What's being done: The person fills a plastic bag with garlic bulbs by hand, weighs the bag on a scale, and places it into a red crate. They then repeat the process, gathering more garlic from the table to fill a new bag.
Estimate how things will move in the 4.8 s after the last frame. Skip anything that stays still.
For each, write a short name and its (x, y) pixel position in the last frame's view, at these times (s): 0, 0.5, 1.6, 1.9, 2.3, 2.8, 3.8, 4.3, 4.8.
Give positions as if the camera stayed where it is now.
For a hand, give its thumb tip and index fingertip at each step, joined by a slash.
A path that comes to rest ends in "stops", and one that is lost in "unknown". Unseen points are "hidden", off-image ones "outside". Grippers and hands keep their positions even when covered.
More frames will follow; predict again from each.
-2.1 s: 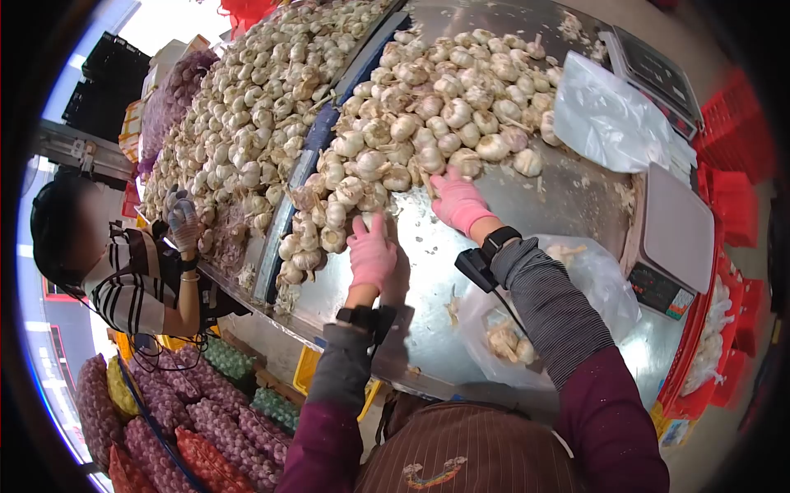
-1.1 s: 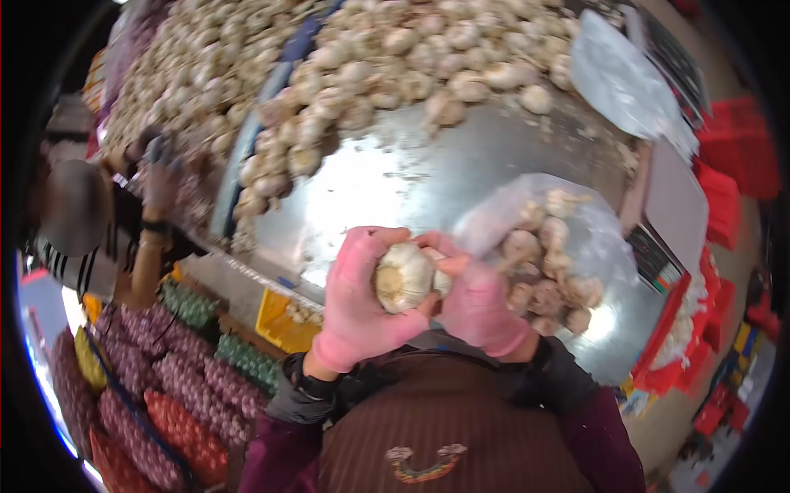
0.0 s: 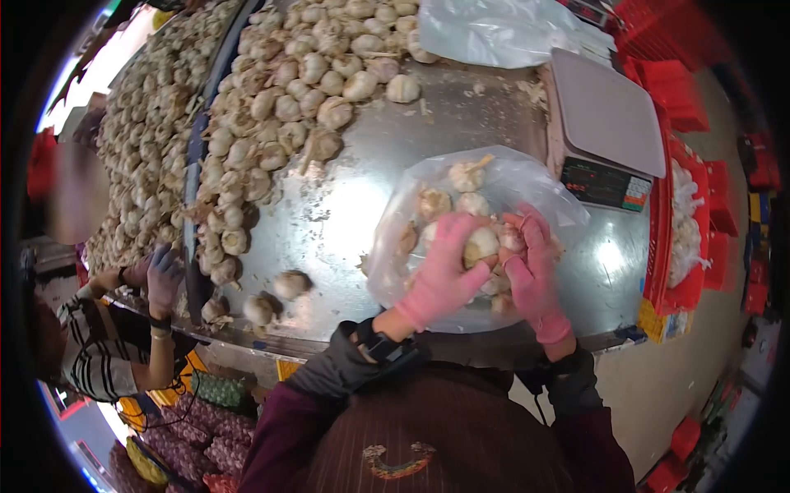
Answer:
translucent plastic bag of garlic: (469, 228) (469, 228) (469, 228) (469, 228) (469, 228) (469, 228) (489, 247) (452, 233) (430, 223)
garlic bulb: hidden hidden (283, 329) (471, 249) hidden hidden hidden hidden hidden
garlic bulb: hidden (324, 108) (349, 313) (497, 223) (503, 230) hidden hidden hidden hidden
garlic bulb: hidden (340, 289) (340, 289) (340, 289) (370, 273) (287, 352) hidden hidden hidden
garlic bulb: hidden (382, 343) (382, 343) (382, 343) (358, 347) (323, 351) hidden hidden hidden
left hand: (485, 264)/(487, 229) (333, 154)/(332, 135) (272, 330)/(284, 299) (464, 246)/(467, 217) (385, 303)/(378, 262) (270, 327)/(307, 326) (375, 300)/(371, 299) (374, 295)/(371, 290) (318, 224)/(324, 196)
right hand: (504, 252)/(507, 225) (335, 130)/(325, 113) (335, 305)/(317, 306) (492, 228)/(496, 206) (432, 347)/(425, 344) (325, 317)/(311, 345) (607, 214)/(610, 199) (525, 222)/(516, 194) (496, 135)/(494, 108)

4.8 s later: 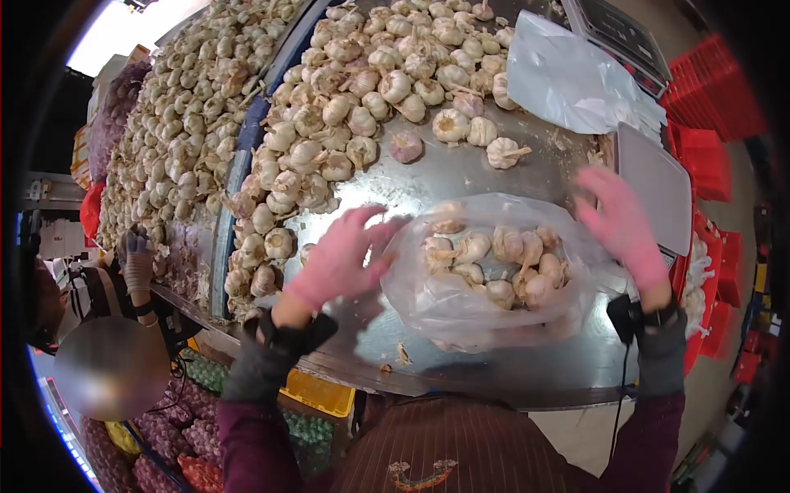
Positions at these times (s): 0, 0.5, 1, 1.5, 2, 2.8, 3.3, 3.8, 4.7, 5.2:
garlic bulb: hidden (458, 142) (295, 358) (280, 439) (468, 338) hidden hidden hidden hidden hidden
garlic bulb: (504, 153) (501, 165) (389, 342) (345, 412) (525, 245) hidden hidden hidden hidden hidden
garlic bulb: hidden hidden (305, 297) (305, 297) (305, 297) (290, 303) (380, 345) (370, 387) hidden hidden
garlic bulb: hidden hidden (332, 259) (332, 259) (332, 259) (332, 259) (344, 266) (311, 391) hidden hidden
garlic bulb: hidden hidden hidden hidden hidden hidden hidden hidden (374, 208) (295, 379)
left hand: (393, 258)/(404, 231) (451, 156)/(458, 135) (304, 387)/(290, 324) (259, 440)/(275, 425) (475, 357)/(474, 326) (262, 290)/(257, 277) (352, 283)/(354, 261) (322, 409)/(316, 359) (368, 225)/(370, 206) (275, 362)/(306, 367)
right hand: (574, 211)/(575, 183) (490, 175)/(501, 145) (361, 383)/(337, 337) (290, 435)/(280, 430) (486, 311)/(500, 269) (307, 311)/(298, 294) (375, 359)/(364, 337) (371, 405)/(346, 357) (396, 166)/(381, 145) (305, 318)/(300, 360)

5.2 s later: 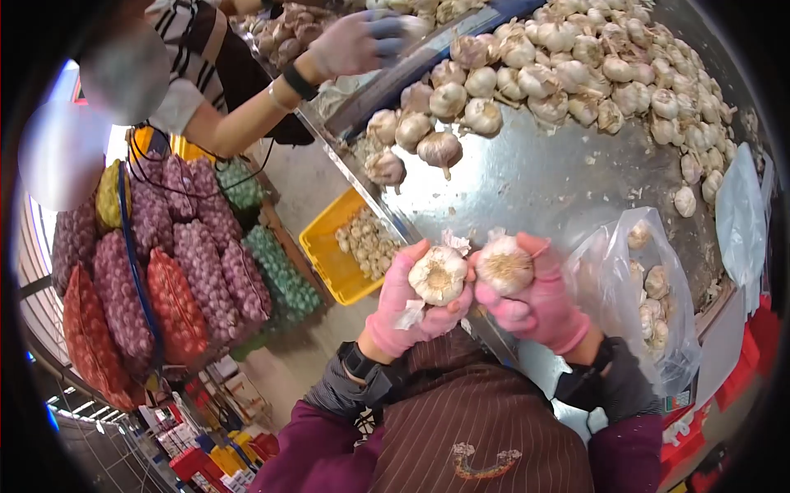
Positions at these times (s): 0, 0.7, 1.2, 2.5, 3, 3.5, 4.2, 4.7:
garlic bulb: (438, 274) (545, 339) (556, 326) hidden hidden hidden hidden hidden
garlic bulb: (504, 264) (560, 303) (584, 284) hidden hidden hidden hidden hidden
garlic bulb: (481, 117) (541, 160) (516, 236) hidden hidden hidden hidden hidden
garlic bulb: hidden hidden hidden hidden (489, 221) (415, 268) (345, 276) (393, 291)
garlic bulb: hidden (567, 217) (567, 217) (567, 217) (538, 263) (469, 289) (385, 302) (388, 343)
garlic bulb: hidden hidden hidden hidden (416, 186) (416, 186) (420, 211) (441, 301)
left hand: (419, 236)/(470, 270) (517, 207)/(527, 166) (504, 195)/(525, 207) (507, 139)/(514, 123) (488, 238)/(502, 208) (378, 251)/(429, 253) (317, 273)/(363, 265) (358, 274)/(412, 272)
right hand: (531, 224)/(481, 261) (590, 284)/(543, 290) (616, 266)/(565, 267) (571, 264)/(574, 240) (532, 299)/(540, 240) (449, 324)/(467, 284) (423, 229)/(408, 211) (433, 316)/(444, 266)

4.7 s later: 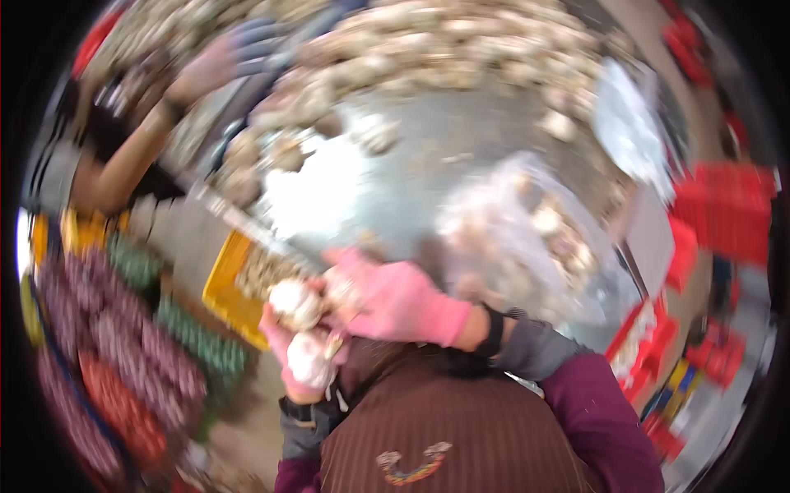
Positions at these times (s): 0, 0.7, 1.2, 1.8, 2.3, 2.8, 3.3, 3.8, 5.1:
translucent plastic bag of garlic: (531, 240) (531, 240) (536, 272) (560, 274) (547, 241) stops
garlic bulb: (296, 303) (597, 271) hidden hidden hidden hidden hidden hidden hidden
garlic bulb: (314, 357) (576, 297) hidden hidden hidden hidden hidden hidden hidden
garlic bulb: hidden (403, 167) (403, 167) (403, 167) (359, 190) (301, 223) (412, 265) (440, 254) (542, 301)
garlic bulb: hidden (434, 168) (434, 168) (434, 168) (412, 184) (378, 210) (411, 222) (444, 196) (534, 249)
garlic bulb: hidden hidden hidden hidden (322, 129) (322, 129) (322, 125) (343, 202) (380, 212)
garlic bulb: hidden hidden hidden hidden (290, 149) (290, 149) (290, 149) (290, 149) (436, 133)
left hand: (256, 298)/(307, 277) (585, 305)/(594, 281) (559, 264)/(572, 235) (516, 242)/(521, 233) (383, 181)/(382, 143) (274, 199)/(308, 189) (338, 154)/(330, 126) (354, 207)/(348, 141) (424, 127)/(474, 131)
right hand: (343, 312)/(334, 257) (549, 356)/(551, 345) (609, 281)/(613, 275) (653, 285)/(646, 280) (431, 173)/(423, 155) (383, 170)/(353, 205) (432, 194)/(386, 207) (475, 166)/(406, 172) (555, 223)/(521, 235)

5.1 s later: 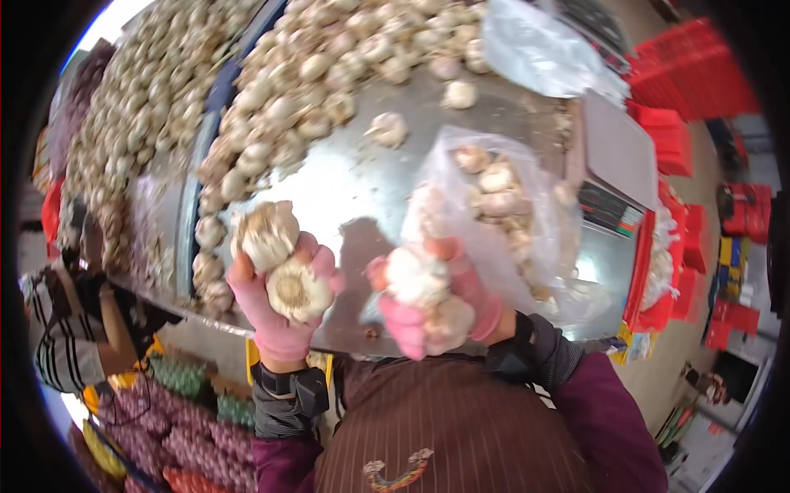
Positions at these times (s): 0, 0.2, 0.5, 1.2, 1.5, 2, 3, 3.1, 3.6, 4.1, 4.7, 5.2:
translucent plastic bag of garlic: (494, 222) (494, 222) (494, 222) (491, 247) (593, 226) (683, 150) (654, 148) (663, 146) (639, 141) (631, 134) stops
garlic bulb: (447, 320) (541, 251) hidden hidden hidden hidden hidden hidden hidden hidden hidden hidden
garlic bulb: (416, 274) (556, 216) hidden hidden hidden hidden hidden hidden hidden hidden hidden hidden
garlic bulb: (300, 288) (511, 191) (518, 234) hidden hidden hidden hidden hidden hidden hidden hidden hidden
garlic bulb: (265, 234) (528, 138) hidden hidden hidden hidden hidden hidden hidden hidden hidden hidden
left hand: (242, 247)/(300, 205) (532, 157)/(528, 150) (539, 265)/(542, 213) (420, 325)/(418, 320) (518, 323)/(524, 322) (707, 128)/(703, 134) (676, 106)/(672, 108) (685, 99)/(682, 104) (662, 114)/(664, 113) (713, 117)/(727, 117) (516, 159)/(512, 135) (452, 150)/(460, 138)
right hand: (433, 232)/(385, 273) (574, 214)/(543, 201) (543, 258)/(554, 228) (591, 217)/(588, 222) unknown

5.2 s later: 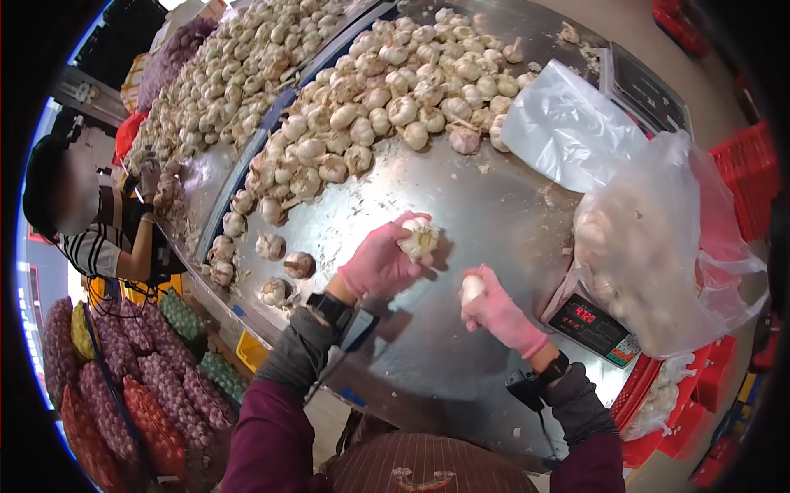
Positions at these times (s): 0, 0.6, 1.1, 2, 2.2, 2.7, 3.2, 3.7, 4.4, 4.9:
garlic bulb: (418, 237) (413, 289) (703, 257) hidden hidden hidden hidden hidden hidden hidden
garlic bulb: (473, 291) (441, 303) hidden hidden hidden hidden hidden hidden hidden hidden
left hand: (406, 228)/(428, 218) (384, 264)/(438, 268) (697, 269)/(693, 263) (508, 158)/(522, 114) (303, 258)/(306, 235) (330, 280)/(329, 266) (686, 227)/(695, 222) (728, 269)/(726, 260) (671, 396)/(674, 385) (527, 476)/(549, 465)
right hand: (468, 300)/(462, 282) (430, 302)/(468, 259) (631, 419)/(647, 405) (540, 392)/(545, 387) (514, 364)/(516, 358) (462, 361)/(461, 357) (570, 402)/(573, 395) (619, 357)/(616, 362) (561, 439)/(561, 430) outside/(472, 492)

